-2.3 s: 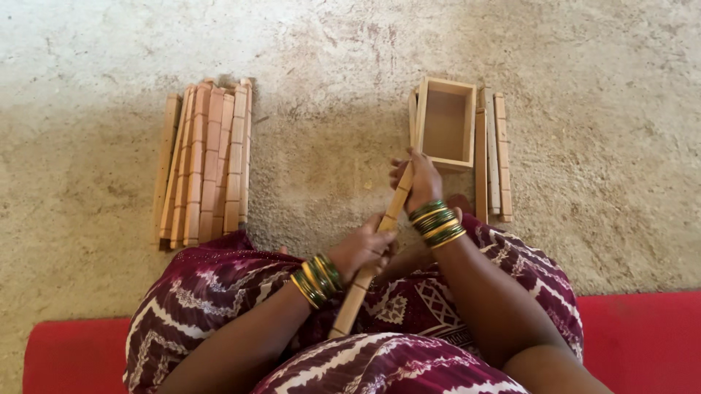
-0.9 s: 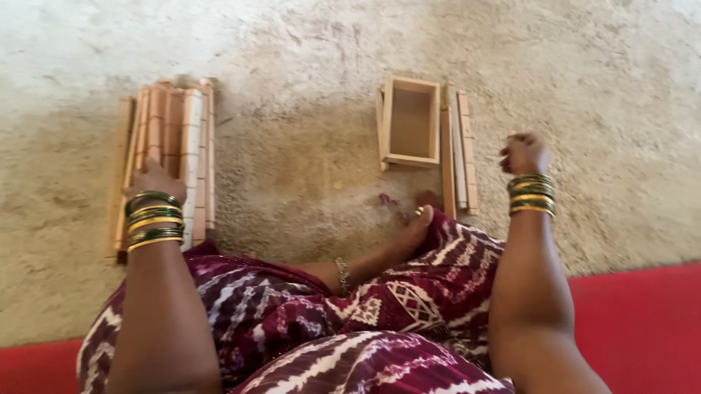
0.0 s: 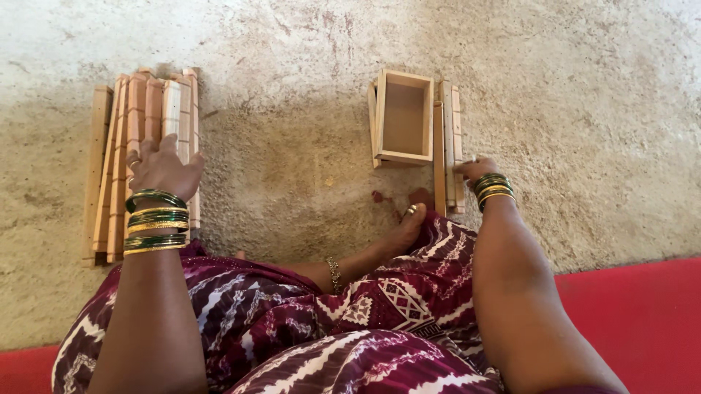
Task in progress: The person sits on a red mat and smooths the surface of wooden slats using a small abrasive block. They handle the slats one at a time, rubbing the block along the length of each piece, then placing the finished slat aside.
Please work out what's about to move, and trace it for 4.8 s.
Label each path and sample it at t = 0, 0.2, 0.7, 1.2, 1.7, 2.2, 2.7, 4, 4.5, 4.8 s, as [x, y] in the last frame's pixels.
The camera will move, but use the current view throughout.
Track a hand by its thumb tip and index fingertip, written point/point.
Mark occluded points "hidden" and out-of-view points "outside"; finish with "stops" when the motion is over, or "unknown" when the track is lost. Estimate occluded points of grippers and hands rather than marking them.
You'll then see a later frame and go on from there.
light grooved wooden slat: [458, 149] [462, 149] [478, 101] [266, 163] [251, 161] [249, 163] [267, 151] [321, 195] [318, 179] [323, 179]
small abrasive sanding block: hidden hidden hidden hidden hidden hidden hidden [337, 225] [363, 223] [364, 199]
left hand: [200, 159]/[167, 137] [206, 159]/[172, 135] [248, 151]/[233, 131] [256, 132]/[269, 158] [223, 119]/[242, 150] [234, 119]/[245, 145] [284, 129]/[283, 159] [326, 163]/[338, 173] [319, 156]/[332, 167] [322, 162]/[340, 173]
right hand: [451, 167]/[460, 172] [459, 164]/[468, 168] [484, 125]/[492, 129] [325, 188]/[330, 187] [335, 201]/[341, 192] [320, 218]/[334, 208] [313, 206]/[316, 191] [337, 151]/[325, 135] [369, 230]/[368, 197] [363, 196]/[364, 185]

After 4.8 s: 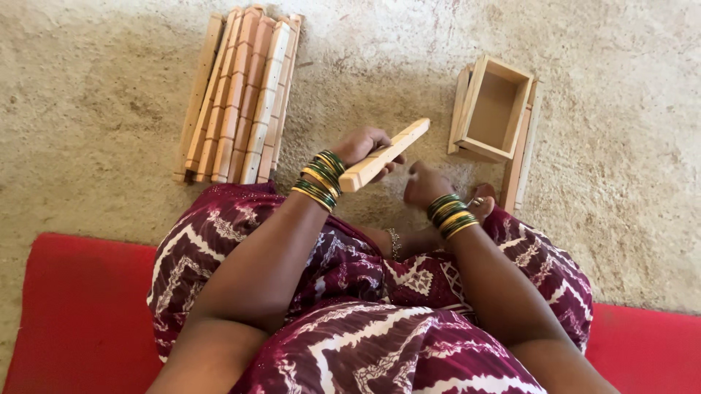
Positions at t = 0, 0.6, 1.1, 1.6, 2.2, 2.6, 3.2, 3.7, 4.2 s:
light grooved wooden slat: [386, 155] [351, 122] [359, 128] [385, 150] [340, 163] [364, 101] [346, 103] [333, 102] [349, 98]
small abrasive sanding block: [415, 185] [431, 134] [376, 126] [385, 140] hidden hidden hidden hidden hidden
left hand: [387, 139]/[400, 154] [326, 90]/[338, 107] [336, 96]/[350, 103] [351, 126]/[365, 111] [286, 143]/[299, 127] [365, 36]/[342, 4] [364, 77]/[368, 96] [349, 86]/[347, 116] [350, 73]/[364, 94]
right hand: [414, 182]/[416, 172] [432, 127]/[426, 119] [384, 145]/[375, 118] [370, 151]/[368, 133] [399, 161]/[412, 159] [388, 167]/[396, 151] [394, 175]/[407, 166] [389, 186]/[401, 185] [401, 189]/[411, 183]

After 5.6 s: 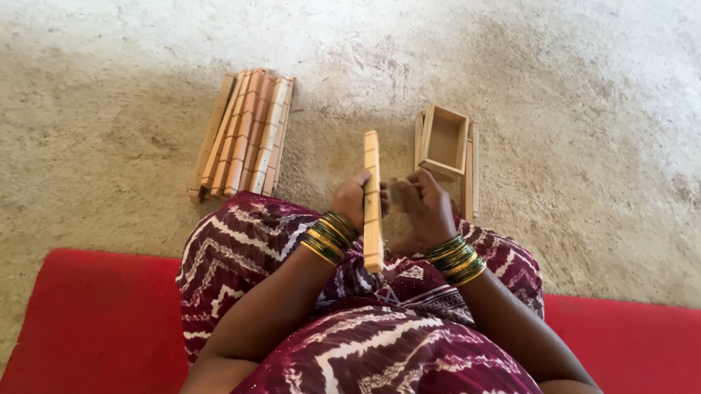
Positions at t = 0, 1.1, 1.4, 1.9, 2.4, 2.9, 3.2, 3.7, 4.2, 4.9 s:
light grooved wooden slat: [372, 200] [379, 207] [376, 211] [377, 205] [374, 208] [372, 201] [371, 199] [362, 189] [372, 194] [373, 201]
small abrasive sanding block: [401, 196] [407, 162] [437, 152] [398, 175] [436, 144] [401, 164] [403, 144] [352, 214] [407, 148] [395, 181]
left hand: [364, 172]/[379, 186] [385, 181]/[397, 195] [391, 178]/[401, 196] [391, 170]/[396, 188] [393, 172]/[401, 192] [380, 169]/[396, 181] [381, 164]/[395, 179] [365, 157]/[384, 163] [387, 155]/[392, 178] [392, 179]/[394, 193]
right hand: [397, 184]/[399, 193] [417, 160]/[408, 155] [444, 147]/[441, 142] [406, 174]/[401, 161] [443, 136]/[438, 137] [402, 154]/[407, 165] [412, 142]/[405, 140] [366, 211]/[358, 210] [412, 142]/[404, 139] [402, 180]/[393, 174]

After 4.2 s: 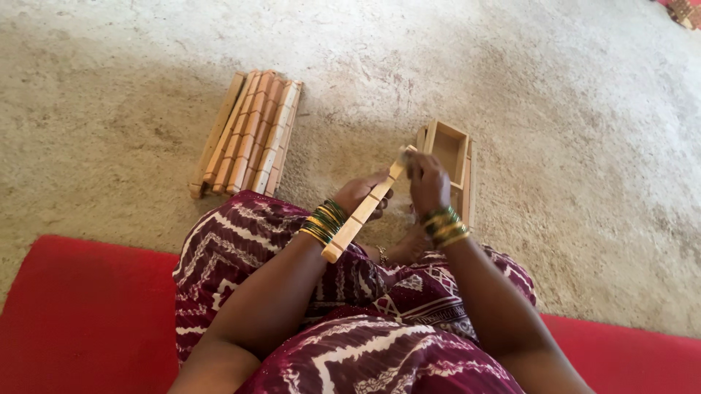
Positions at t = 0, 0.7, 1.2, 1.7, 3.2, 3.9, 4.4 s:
small abrasive sanding block: [407, 160] [394, 192] [449, 164] [432, 170] [357, 222] [372, 195] [366, 205]
left hand: [388, 165]/[392, 188] [391, 189]/[392, 204] [397, 190]/[412, 197] [393, 180]/[401, 196] [370, 156]/[368, 150] [379, 171]/[387, 179] [369, 161]/[380, 176]
right hand: [413, 155]/[405, 152] [402, 191]/[393, 185] [449, 164]/[450, 155] [437, 168]/[434, 159] [371, 226]/[360, 211] [381, 193]/[374, 189] [371, 208]/[366, 205]

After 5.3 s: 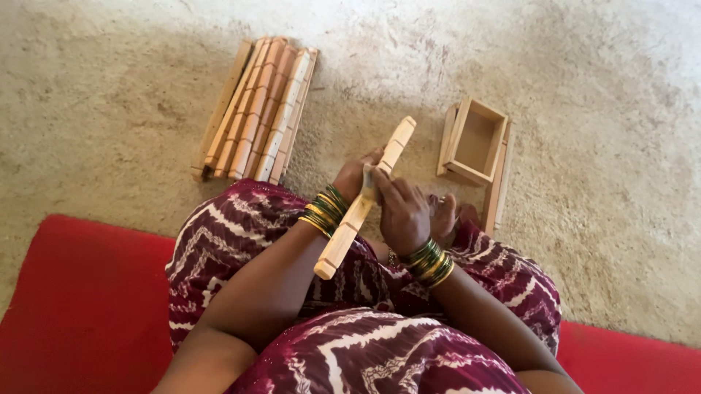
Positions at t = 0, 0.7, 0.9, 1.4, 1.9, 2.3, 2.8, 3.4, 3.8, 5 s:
light grooved wooden slat: [367, 197] [364, 208] [357, 204] [358, 198] [364, 208] [360, 199] [368, 205] [371, 201] [277, 109] [209, 109]
small abrasive sanding block: [371, 183] [427, 155] [411, 170] [364, 202] [434, 158] [346, 214] [440, 156] [434, 167] hidden hidden
left hand: [383, 152]/[395, 155] [394, 171]/[398, 186] [389, 171]/[397, 181] [384, 164]/[394, 172] [393, 169]/[409, 173] [378, 167]/[391, 163] [406, 176]/[408, 187] [392, 160]/[401, 173] [289, 98]/[259, 66] [236, 117]/[205, 83]
right hand: [384, 185]/[380, 171] [434, 161]/[429, 151] [421, 173]/[416, 159] [377, 206]/[372, 190] [440, 162]/[436, 147] [361, 216]/[354, 204] [448, 162]/[446, 147] [440, 176]/[437, 163] [522, 194]/[519, 183] [478, 200]/[492, 208]

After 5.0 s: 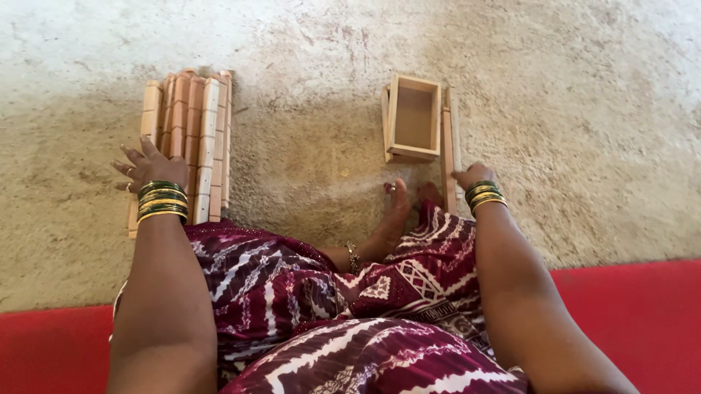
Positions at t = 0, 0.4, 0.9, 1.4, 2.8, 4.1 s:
tan grooved wooden slat: [456, 144] [455, 144] [460, 144] [391, 114] [248, 175] [259, 178]
left hand: [179, 156]/[138, 131] [180, 158]/[135, 136] [181, 153]/[132, 133] [294, 158]/[290, 151] [292, 149]/[292, 172] [288, 143]/[295, 157]
right hand: [448, 168]/[464, 172] [435, 182]/[452, 177] [443, 171]/[456, 183] [409, 155]/[409, 161] [335, 212]/[346, 205] [343, 222]/[349, 195]

